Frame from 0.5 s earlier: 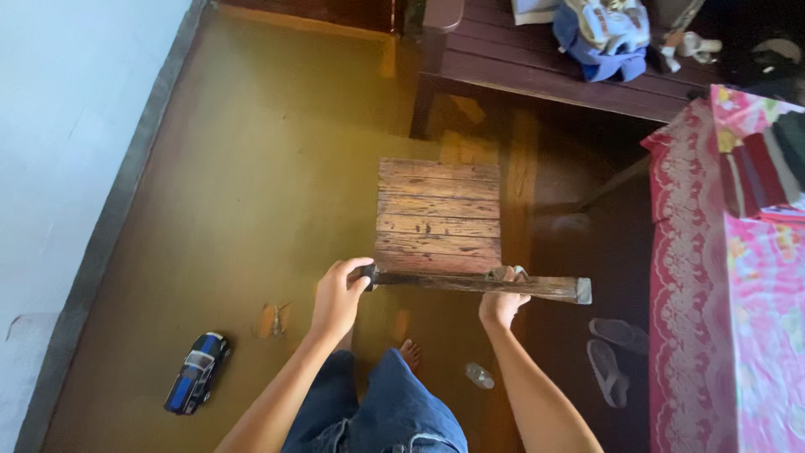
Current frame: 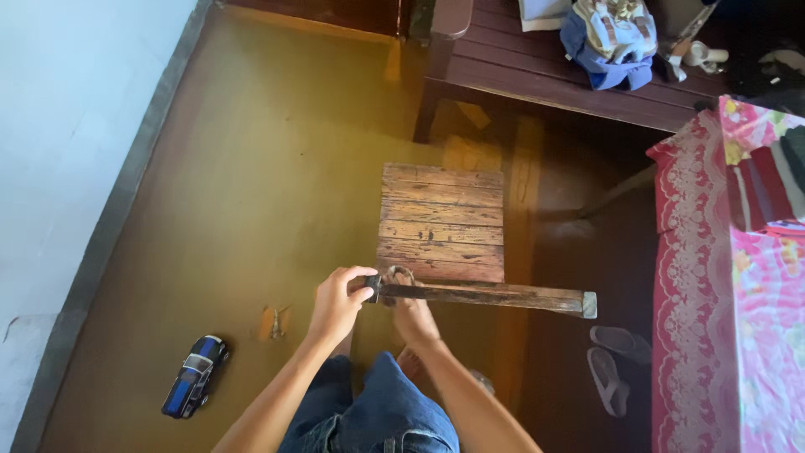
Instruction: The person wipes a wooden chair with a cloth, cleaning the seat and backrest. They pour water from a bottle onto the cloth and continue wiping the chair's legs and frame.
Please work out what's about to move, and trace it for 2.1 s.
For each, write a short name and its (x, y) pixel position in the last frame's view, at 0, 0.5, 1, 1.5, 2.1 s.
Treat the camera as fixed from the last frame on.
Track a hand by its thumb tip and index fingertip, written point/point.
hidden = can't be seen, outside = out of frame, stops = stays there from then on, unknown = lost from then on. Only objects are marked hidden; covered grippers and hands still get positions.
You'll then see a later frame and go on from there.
grey wiping cloth: (399, 278) (494, 285) (433, 315) (540, 309) (549, 310)
right hand: (403, 300)/(394, 274) (495, 306)/(492, 287) (440, 313)/(442, 296) (553, 309)/(549, 300) (554, 308)/(553, 301)

